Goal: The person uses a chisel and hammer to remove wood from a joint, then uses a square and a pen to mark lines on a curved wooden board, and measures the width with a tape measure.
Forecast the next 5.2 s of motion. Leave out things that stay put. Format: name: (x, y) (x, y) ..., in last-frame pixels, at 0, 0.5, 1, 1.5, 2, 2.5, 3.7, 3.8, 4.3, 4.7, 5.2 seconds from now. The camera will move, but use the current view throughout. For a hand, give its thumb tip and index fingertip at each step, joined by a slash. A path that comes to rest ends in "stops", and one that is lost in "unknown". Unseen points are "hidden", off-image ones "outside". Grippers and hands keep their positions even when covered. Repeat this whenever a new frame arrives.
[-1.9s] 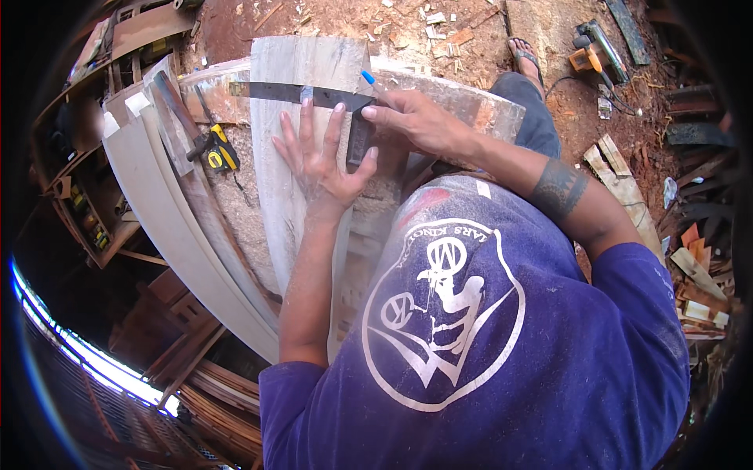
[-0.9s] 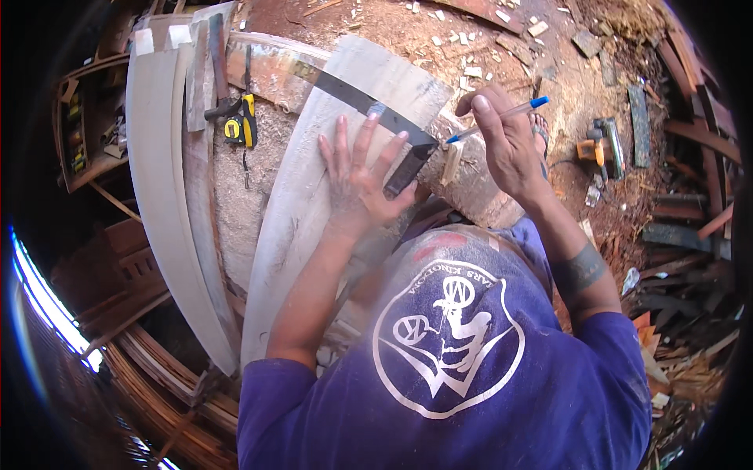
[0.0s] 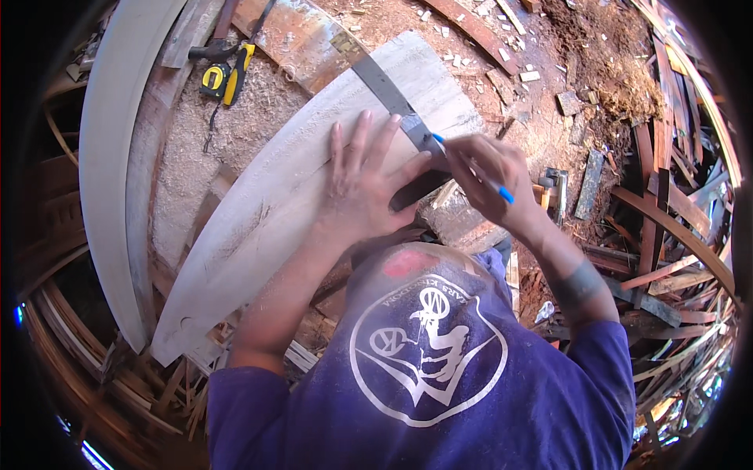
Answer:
black metal try square: (402, 113) (405, 116) (404, 116) (390, 103) (356, 114) (240, 212) (255, 226) (255, 226) (255, 226) hidden hidden
clear pen with blue ends: (473, 168) (352, 15) (513, 222) (546, 210) (640, 207) (637, 124) outside outside outside (328, 12) (332, 55)
yellow and black tape measure: (214, 80) (214, 80) (214, 80) (214, 80) (214, 80) (214, 80) (178, 91) (173, 99) outside (479, 197) (467, 182)
left hand: (415, 203)/(430, 157) (414, 202)/(431, 155) (411, 203)/(429, 158) (418, 190)/(430, 138) (392, 194)/(394, 149) (298, 228)/(275, 234) (197, 84)/(175, 108) (185, 82)/(166, 109) outside (463, 166)/(464, 185) (449, 160)/(452, 179)
right hand: (452, 152)/(449, 148) (358, 36)/(377, 40) (492, 211)/(500, 215) (535, 201)/(535, 213) (637, 194)/(622, 204) (637, 107)/(621, 124) outside outside outside (356, 34)/(358, 34) (367, 62)/(363, 53)

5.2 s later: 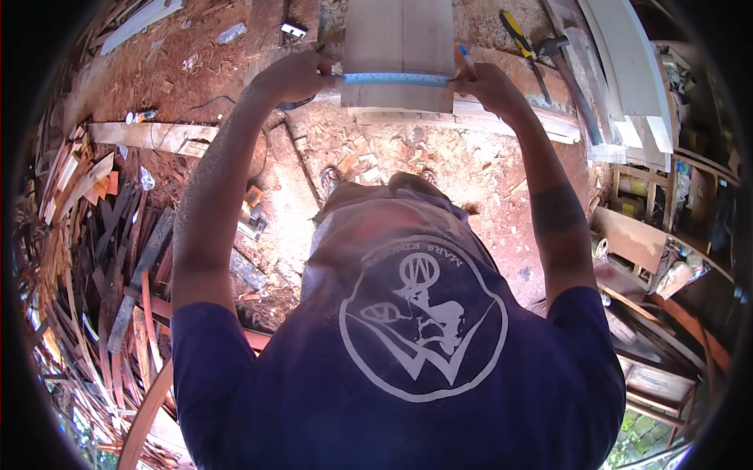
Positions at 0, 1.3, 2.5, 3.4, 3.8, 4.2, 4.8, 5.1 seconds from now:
clear pen with blue ends: (473, 70) (464, 98) (457, 104) (456, 105) (490, 110) (522, 128) (463, 115) (462, 118)
yellow and black tape measure: (315, 80) (328, 82) (329, 82) (330, 81) (330, 81) (331, 86) (327, 98) (327, 96)
right hand: (450, 84)/(458, 90) (427, 82)/(442, 92) (423, 83)/(442, 94) (424, 83)/(440, 94) (457, 83)/(466, 94) (496, 102)/(503, 118) (427, 93)/(440, 101) (427, 97)/(445, 109)

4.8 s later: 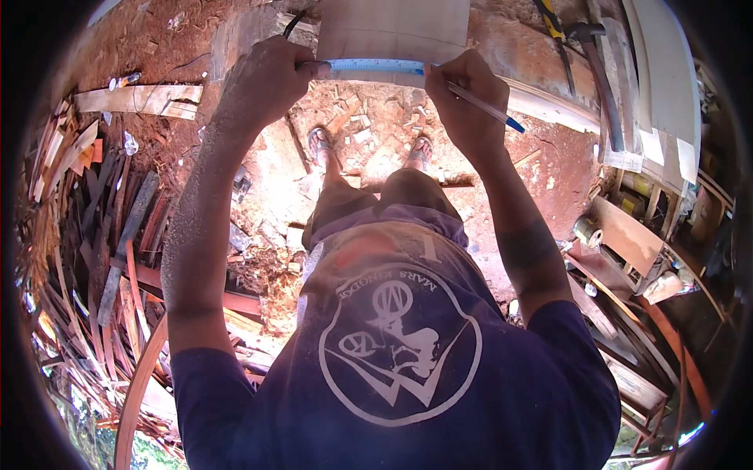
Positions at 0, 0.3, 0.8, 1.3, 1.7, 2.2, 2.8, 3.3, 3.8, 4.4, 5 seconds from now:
clear pen with blue ends: (472, 100) (470, 104) (463, 104) (460, 104) (514, 121) (559, 216) (574, 0) (413, 8) (421, 34) (421, 39) (422, 43)
yellow and black tape measure: (299, 67) (298, 65) (299, 64) (298, 65) (304, 64) (293, 187) (472, 146) (500, 96) (512, 101) (509, 99) (504, 94)
left hand: (322, 67)/(306, 64) (323, 68)/(309, 64) (323, 67)/(309, 65) (322, 67)/(309, 63) (327, 64)/(311, 64) (293, 139)/(303, 155) (433, 107)/(455, 105) (455, 80)/(481, 75) (480, 86)/(505, 81) (485, 82)/(508, 91) (472, 80)/(506, 91)
right hand: (428, 67)/(445, 79) (428, 72)/(450, 90) (425, 71)/(446, 90) (423, 71)/(444, 90) (475, 81)/(482, 105) (530, 208)/(529, 216) outside (368, 29)/(374, 18) (371, 50)/(392, 41) (374, 56)/(393, 42) (373, 57)/(391, 47)

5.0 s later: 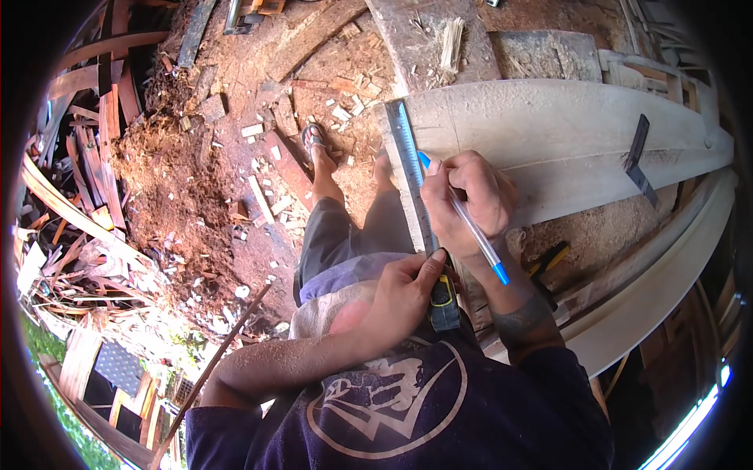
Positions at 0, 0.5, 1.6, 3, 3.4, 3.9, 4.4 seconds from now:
black metal try square: (637, 175) (637, 175) (637, 175) (637, 175) (637, 175) (629, 198) (452, 229)
clear pen with blue ends: (464, 215) (462, 216) (483, 212) (622, 325) (576, 312) (590, 310) (590, 282)
yellow and black tape measure: (442, 302) (441, 302) (451, 298) (502, 293) (525, 251) (534, 234) (534, 234)
left hand: (444, 254)/(449, 281) (446, 258)/(447, 279) (459, 249)/(463, 275) (520, 324)/(522, 288) (549, 264)/(569, 234) (619, 194)/(622, 171) (422, 224)/(398, 219)
right hand: (431, 163)/(449, 182) (430, 164)/(451, 183) (452, 159)/(475, 181) (620, 293)/(610, 289) (572, 299)/(563, 292) (590, 293)/(579, 285) (580, 254)/(570, 245)

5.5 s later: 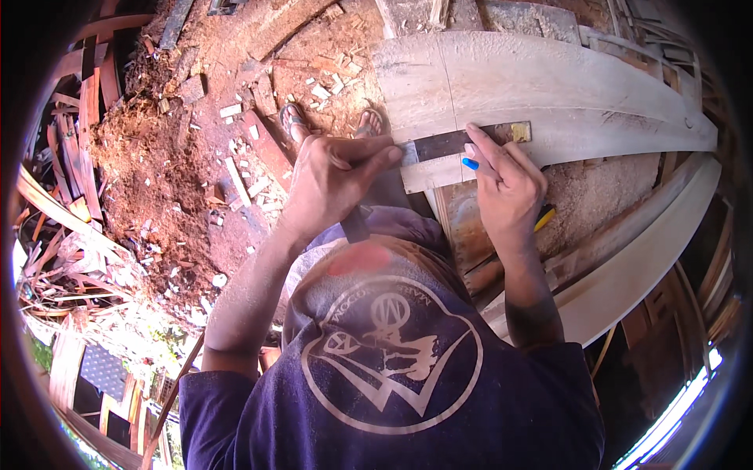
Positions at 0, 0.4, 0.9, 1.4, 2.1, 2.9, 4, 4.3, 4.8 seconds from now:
black metal try square: (428, 148) (428, 149) (427, 148) (426, 148) (427, 147) (421, 149) (429, 145) (420, 106) (415, 98)
clear pen with blue ends: (474, 166) (556, 174) (525, 146) (525, 143) (526, 138) (489, 143) (566, 120) (558, 115) (519, 88)
left hand: (395, 155)/(388, 145) (393, 154)/(391, 141) (393, 156)/(389, 144) (394, 155)/(390, 145) (394, 156)/(390, 144) (390, 156)/(389, 146) (391, 149)/(385, 142) (383, 112)/(374, 110) (382, 102)/(378, 97)
right hand: (473, 151)/(473, 127) (520, 138)/(505, 118) (470, 123)/(481, 128) (473, 124)/(487, 134) (473, 121)/(488, 130) (433, 133)/(450, 139) (507, 99)/(513, 109) (512, 90)/(516, 99) (460, 72)/(473, 82)

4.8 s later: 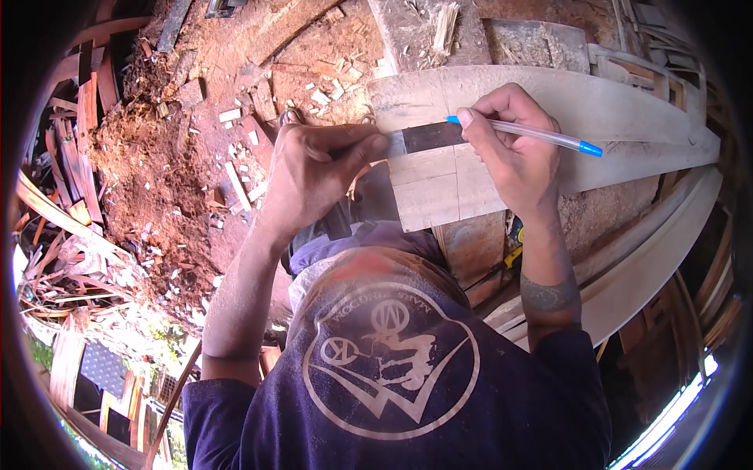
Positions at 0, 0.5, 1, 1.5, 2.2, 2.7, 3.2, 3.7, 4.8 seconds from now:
black metal try square: (415, 139) (417, 143) (418, 143) (419, 143) (420, 142) (419, 142) (421, 138) (514, 232) (580, 235)
clear pen with blue ends: (525, 132) (529, 130) (528, 130) (526, 127) (534, 123) (497, 129) (565, 133) (556, 283) hidden
left hand: (381, 142)/(377, 132) (383, 148)/(377, 134) (381, 148)/(376, 134) (381, 146)/(380, 135) (380, 147)/(382, 136) (378, 145)/(379, 136) (380, 146)/(380, 137) (531, 260)/(535, 235) (439, 80)/(446, 85)
right hand: (464, 112)/(477, 123) (470, 113)/(484, 123) (471, 113)/(485, 124) (465, 113)/(483, 124) (472, 108)/(486, 119) (432, 120)/(449, 126) (512, 109)/(521, 121) (540, 260)/(566, 265) (511, 244)/(528, 256)

